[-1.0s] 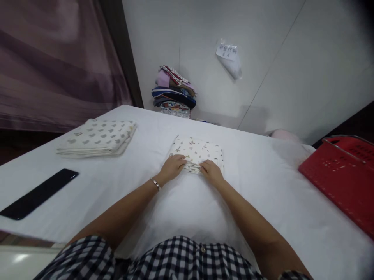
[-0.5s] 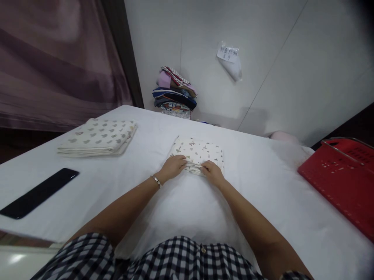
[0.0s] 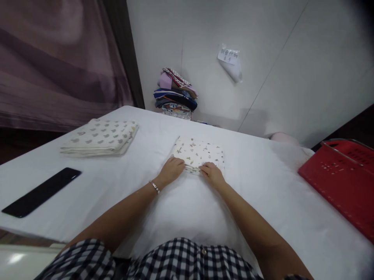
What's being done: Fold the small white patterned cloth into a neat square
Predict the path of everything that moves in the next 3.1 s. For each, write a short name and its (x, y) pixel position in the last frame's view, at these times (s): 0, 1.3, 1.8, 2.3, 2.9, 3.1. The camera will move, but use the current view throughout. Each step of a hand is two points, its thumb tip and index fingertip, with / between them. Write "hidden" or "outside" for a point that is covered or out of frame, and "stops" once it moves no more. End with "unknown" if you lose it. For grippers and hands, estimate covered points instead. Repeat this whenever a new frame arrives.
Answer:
left hand: (183, 167)/(184, 169) (187, 161)/(182, 153) (191, 148)/(185, 141) (187, 145)/(180, 139) (183, 143)/(177, 145) (181, 148)/(175, 150)
right hand: (201, 171)/(198, 169) (206, 166)/(209, 159) (211, 152)/(216, 147) (218, 154)/(223, 149) (218, 159)/(226, 157) (218, 162)/(225, 160)

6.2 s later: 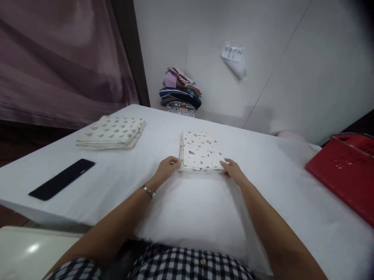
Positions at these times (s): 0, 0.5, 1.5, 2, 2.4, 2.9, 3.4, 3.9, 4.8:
left hand: (181, 162)/(179, 162) (185, 169)/(181, 169) (183, 170)/(181, 170) (182, 170)/(181, 172) (182, 170)/(182, 172) (183, 170)/(183, 170) (182, 169)/(183, 171) (179, 167)/(180, 169) (184, 169)/(184, 172)
right hand: (221, 161)/(224, 160) (192, 165)/(190, 166) (187, 169)/(186, 169) (187, 165)/(187, 168) (186, 168)/(184, 169) (186, 169)/(185, 168) (187, 167)/(186, 168) (189, 165)/(189, 165) (186, 171)/(185, 166)

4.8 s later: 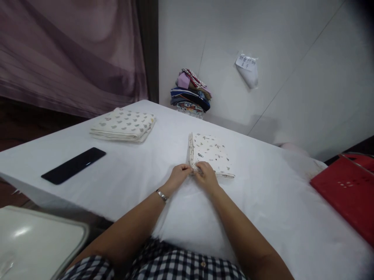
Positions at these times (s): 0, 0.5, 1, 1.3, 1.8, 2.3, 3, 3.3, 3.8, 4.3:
left hand: (193, 170)/(192, 172) (190, 170)/(187, 174) (192, 170)/(190, 173) (193, 171)/(194, 171) (195, 173)/(191, 175) (192, 169)/(188, 170) (190, 163)/(185, 160) (192, 162)/(186, 160) stops
right hand: (195, 171)/(194, 167) (200, 165)/(199, 161) (198, 168)/(196, 165) (196, 172)/(195, 164) (202, 166)/(198, 159) (199, 166)/(194, 161) (195, 170)/(190, 166) (194, 172)/(190, 166) (216, 176)/(216, 167) (226, 178)/(226, 168)

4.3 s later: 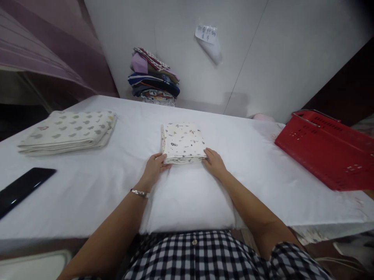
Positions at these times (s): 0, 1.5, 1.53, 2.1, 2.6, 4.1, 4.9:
left hand: (167, 154)/(163, 154) (173, 158)/(166, 155) (173, 158)/(166, 155) (173, 158)/(166, 154) (173, 157)/(166, 155) (179, 162)/(169, 157) (180, 165)/(169, 158)
right hand: (205, 160)/(203, 150) (205, 160)/(203, 150) (204, 160)/(203, 150) (210, 159)/(207, 151) (208, 155)/(207, 148) (215, 156)/(210, 147) (185, 158)/(185, 150)

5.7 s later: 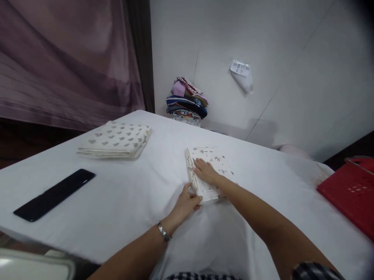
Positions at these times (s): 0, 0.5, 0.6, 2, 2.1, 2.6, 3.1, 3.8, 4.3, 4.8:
left hand: (203, 196)/(193, 184) (203, 197)/(193, 185) (203, 197)/(193, 185) (202, 196)/(193, 182) (202, 196)/(195, 182) (201, 197)/(198, 183) (201, 196)/(200, 187) (195, 168)/(182, 165) (201, 165)/(194, 169) (200, 169)/(193, 171)
right hand: (193, 168)/(193, 160) (192, 158)/(192, 153) (194, 153)/(192, 149) (184, 160)/(186, 152) (184, 159)/(186, 151) (209, 157)/(210, 151) (214, 163)/(216, 156) (235, 175)/(234, 177) (232, 178)/(233, 183) unknown

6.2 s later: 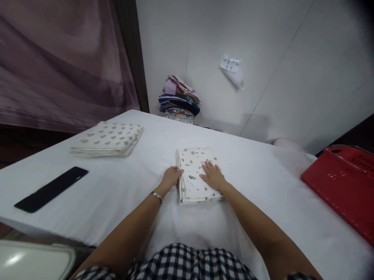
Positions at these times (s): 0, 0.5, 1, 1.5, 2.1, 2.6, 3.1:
small white patterned cloth: (199, 174) (197, 175) (198, 176) (198, 176) (197, 176) (200, 176) (209, 174)
left hand: (184, 171)/(181, 169) (183, 170)/(179, 168) (182, 171)/(176, 166) (182, 172)/(176, 166) (182, 171)/(175, 165) (183, 171)/(175, 164) (196, 177)/(190, 171)
right hand: (200, 175)/(201, 166) (196, 165)/(199, 158) (192, 157)/(196, 150) (179, 159)/(181, 153) (196, 157)/(199, 151) (221, 168)/(223, 167) (228, 171)/(230, 171)

